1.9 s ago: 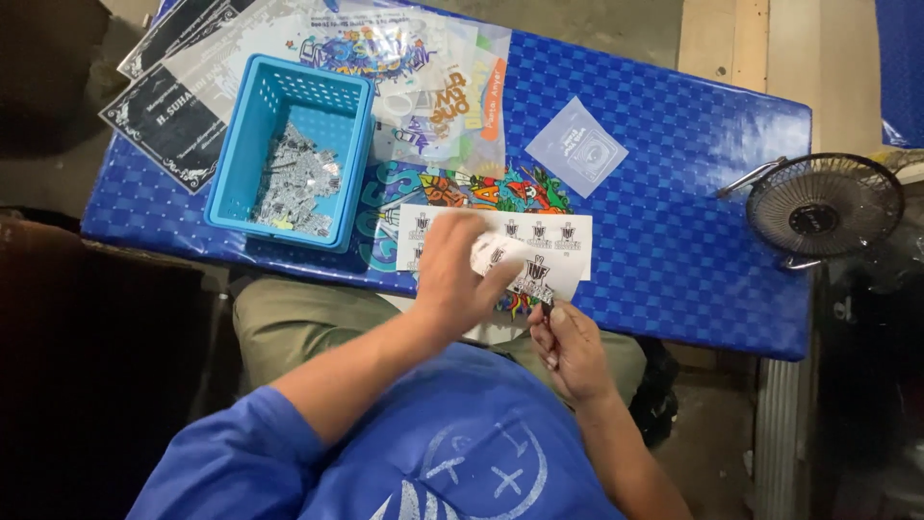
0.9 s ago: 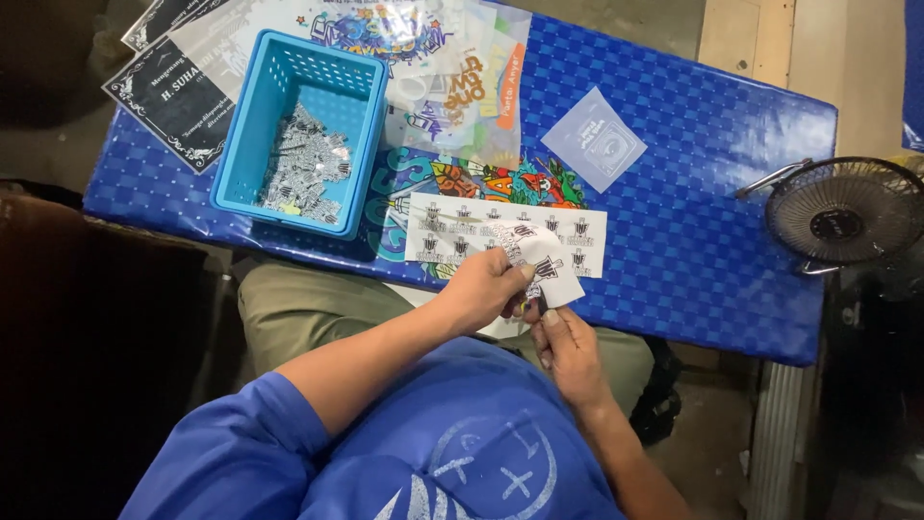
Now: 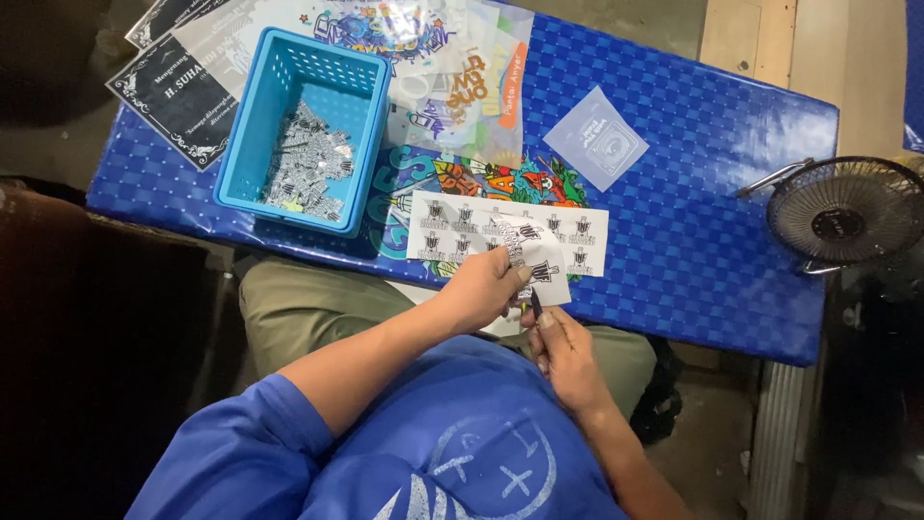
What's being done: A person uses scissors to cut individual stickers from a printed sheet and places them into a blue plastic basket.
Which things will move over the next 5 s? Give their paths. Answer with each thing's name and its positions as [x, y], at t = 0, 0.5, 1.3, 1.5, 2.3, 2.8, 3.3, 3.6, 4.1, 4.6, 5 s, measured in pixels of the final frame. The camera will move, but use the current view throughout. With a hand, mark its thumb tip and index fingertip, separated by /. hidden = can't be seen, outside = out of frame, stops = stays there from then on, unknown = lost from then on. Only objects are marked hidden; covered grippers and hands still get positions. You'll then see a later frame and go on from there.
red-handled snip scissors: [537, 311] [539, 310] [538, 308] [539, 308] [565, 289] [569, 282] [585, 280] [571, 287] [591, 288] [571, 291] [573, 295]
narrow printed sticker strip: [534, 257] [539, 256] [540, 256] [540, 254] [517, 246] [504, 242] [534, 231] [545, 227] [540, 239] [553, 223] [555, 237]
left hand: [530, 271]/[514, 293] [530, 270]/[518, 291] [529, 269]/[517, 290] [532, 269]/[518, 291] [546, 272]/[533, 289] [538, 267]/[530, 286] [532, 266]/[524, 241] [538, 260]/[548, 209] [538, 252]/[539, 251] [544, 223]/[543, 231] [546, 232]/[549, 234]
right hand: [542, 313]/[520, 324] [545, 314]/[524, 324] [543, 312]/[522, 321] [545, 312]/[525, 321] [541, 288]/[539, 304] [546, 280]/[555, 283] [569, 269]/[578, 274] [563, 268]/[567, 282] [576, 271]/[577, 281] [584, 277]/[548, 270] [584, 278]/[550, 274]

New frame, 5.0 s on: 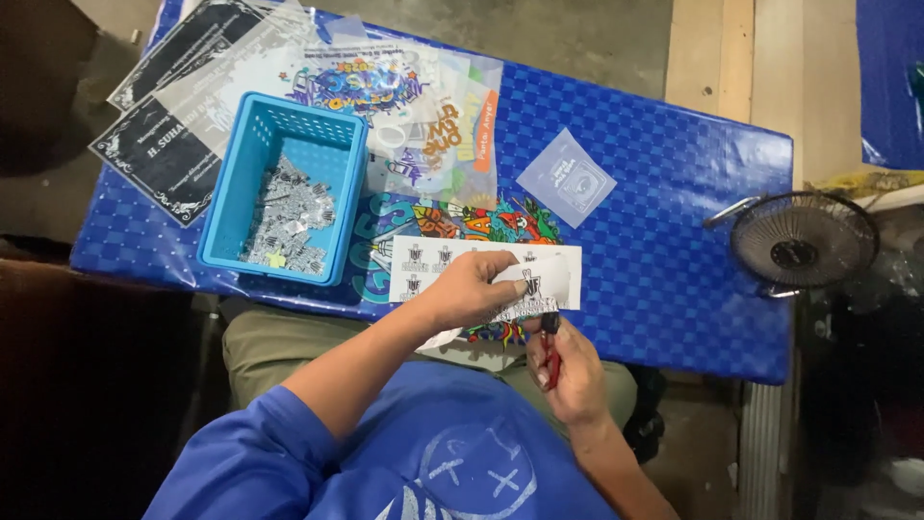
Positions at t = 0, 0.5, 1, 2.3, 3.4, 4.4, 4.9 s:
red-handled snip scissors: [550, 344] [544, 353] [541, 333] stops
left hand: [519, 289]/[523, 288] [526, 305]/[526, 293] stops
right hand: [559, 327]/[527, 323] [550, 333]/[525, 335] [549, 331]/[525, 335] [544, 329]/[522, 340] stops

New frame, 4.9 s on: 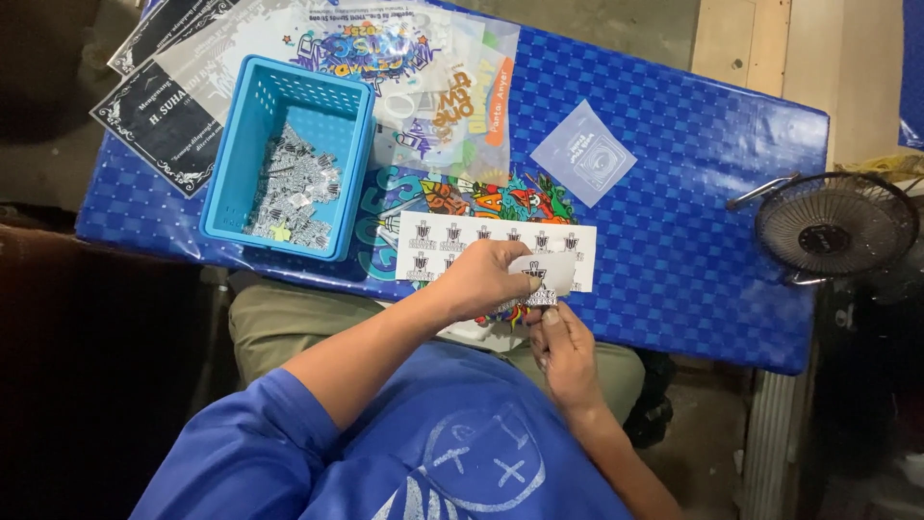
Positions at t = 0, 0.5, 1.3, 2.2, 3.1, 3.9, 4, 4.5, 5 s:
red-handled snip scissors: [543, 313] [543, 313] [543, 315] [541, 315] [526, 314] stops
narrow printed sticker strip: [541, 280] [542, 280] [544, 282] [543, 281] [522, 281] stops
left hand: [539, 283]/[539, 277] [538, 284]/[538, 279] [542, 284]/[543, 280] [542, 281]/[543, 276] [519, 282]/[521, 281] stops

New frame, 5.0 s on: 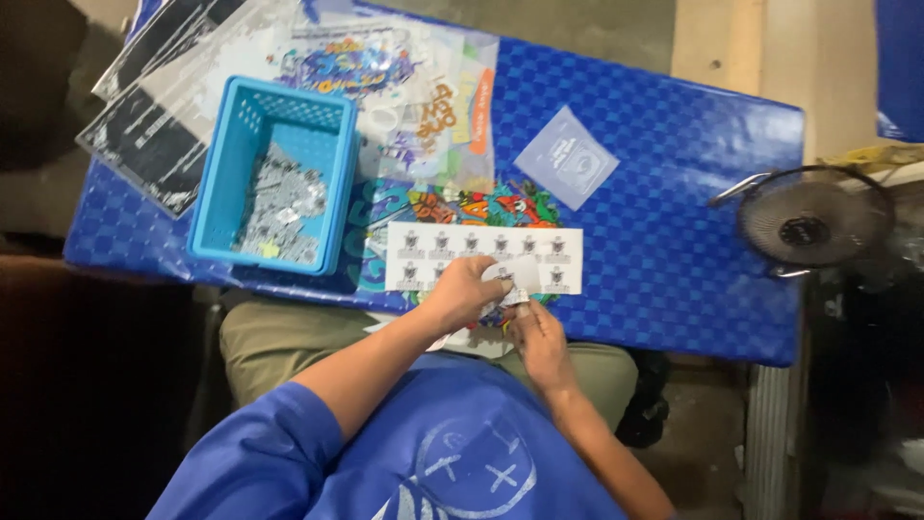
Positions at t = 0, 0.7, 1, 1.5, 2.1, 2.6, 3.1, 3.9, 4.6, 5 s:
red-handled snip scissors: [518, 318] [525, 311] [535, 302] [538, 292] [549, 291] [541, 308] [543, 315] [542, 313] [533, 327] [530, 330]
narrow printed sticker strip: [513, 282] [519, 274] [518, 250] [520, 241] [512, 262] [518, 277] [521, 278] [515, 285] stops
left hand: [511, 290]/[508, 284] [506, 268]/[513, 275] [499, 240]/[502, 236] [512, 225]/[510, 236] [518, 251]/[518, 237] [517, 264]/[514, 278] [514, 270]/[519, 270] [512, 272]/[518, 272] [507, 267]/[501, 291] [507, 270]/[500, 292]
right hand: [523, 308]/[504, 319] [527, 296]/[515, 321] [538, 282]/[516, 309] [546, 277]/[523, 273] [555, 277]/[527, 281] [541, 278]/[524, 307] [542, 284]/[530, 308] [539, 283]/[524, 299] [532, 298]/[514, 306] [536, 296]/[516, 303]

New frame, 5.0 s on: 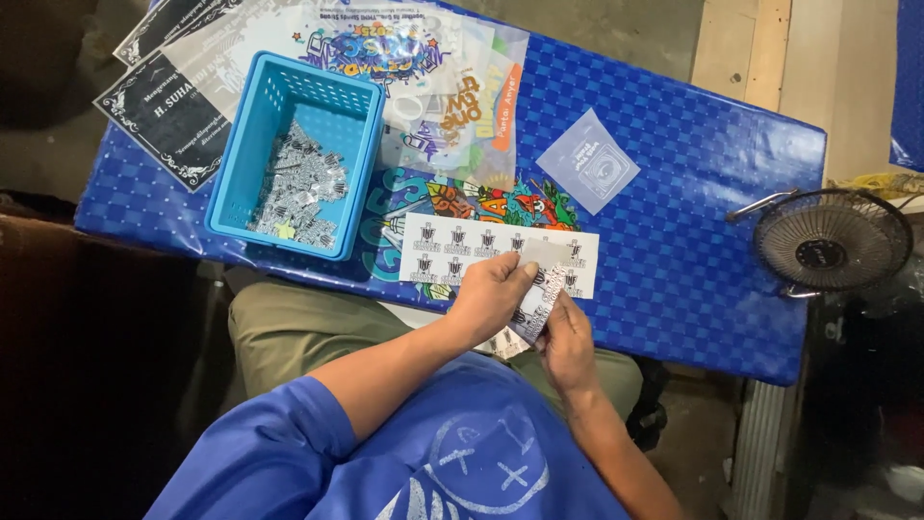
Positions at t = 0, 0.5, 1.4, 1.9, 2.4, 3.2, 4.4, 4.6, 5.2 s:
red-handled snip scissors: [544, 332] [544, 336] [543, 334] [545, 335] [580, 298] [552, 326] [547, 333] stops
narrow printed sticker strip: [539, 292] [540, 292] [539, 291] [541, 291] [539, 287] [532, 270] [526, 289] stops
left hand: [528, 270]/[519, 292] [527, 267]/[519, 295] [530, 267]/[524, 294] [530, 269]/[527, 291] [544, 259]/[538, 266] [532, 255]/[529, 258] [525, 267]/[521, 283] [528, 270]/[522, 287] [519, 278]/[517, 292]
right hand: [553, 298]/[532, 304] [549, 297]/[529, 308] [550, 295]/[526, 297] [552, 293]/[530, 292] [592, 287]/[564, 295] [565, 312]/[532, 309] [552, 317]/[525, 325] [552, 321]/[521, 335] [552, 320]/[521, 335]

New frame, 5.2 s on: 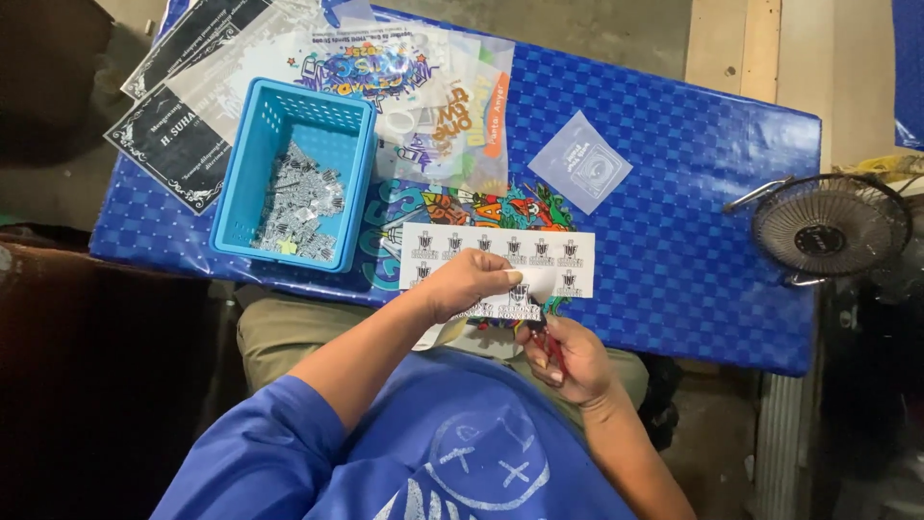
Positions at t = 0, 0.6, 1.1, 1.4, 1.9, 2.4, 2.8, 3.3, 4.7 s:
left hand: [512, 279]/[512, 292] [516, 278]/[520, 289] [522, 280]/[523, 291] [521, 277]/[526, 287] [524, 276]/[533, 279] [521, 278]/[534, 281] [527, 279]/[541, 279] [514, 274]/[527, 274] [520, 281]/[533, 279]
right hand: [549, 319]/[519, 335] [545, 313]/[525, 336] [554, 308]/[538, 345] [546, 310]/[529, 341] [544, 309]/[528, 341] [544, 306]/[529, 340] [546, 318]/[523, 323] [553, 317]/[526, 322] [546, 314]/[530, 337]

